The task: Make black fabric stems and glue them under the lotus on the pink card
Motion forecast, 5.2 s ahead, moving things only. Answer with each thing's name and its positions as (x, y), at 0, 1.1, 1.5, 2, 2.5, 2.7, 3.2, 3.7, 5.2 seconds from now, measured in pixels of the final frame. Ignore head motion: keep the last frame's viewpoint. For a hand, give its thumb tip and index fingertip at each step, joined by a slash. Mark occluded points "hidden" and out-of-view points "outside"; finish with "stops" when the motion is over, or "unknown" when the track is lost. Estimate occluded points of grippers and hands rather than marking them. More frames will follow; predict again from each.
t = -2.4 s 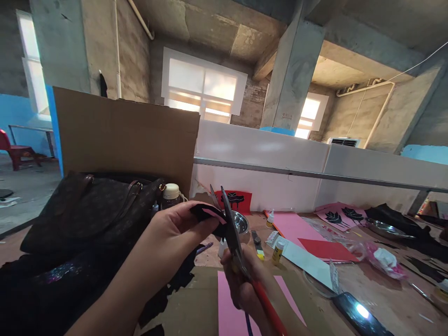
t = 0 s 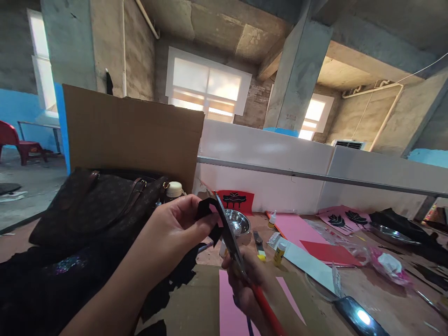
right hand: (216, 288)/(221, 273) (215, 289)/(222, 274) (221, 287)/(223, 272) (225, 281)/(222, 268) (233, 294)/(232, 270) (234, 283)/(232, 269) (228, 280)/(229, 266) (233, 276)/(237, 271) (234, 276)/(238, 273)

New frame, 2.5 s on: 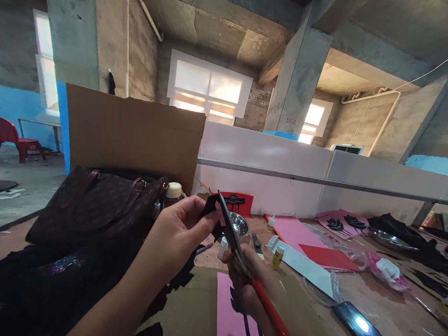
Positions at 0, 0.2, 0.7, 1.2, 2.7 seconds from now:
right hand: (231, 296)/(231, 272) (233, 284)/(230, 271) (226, 281)/(228, 268) (232, 278)/(236, 272) (233, 277)/(237, 275)

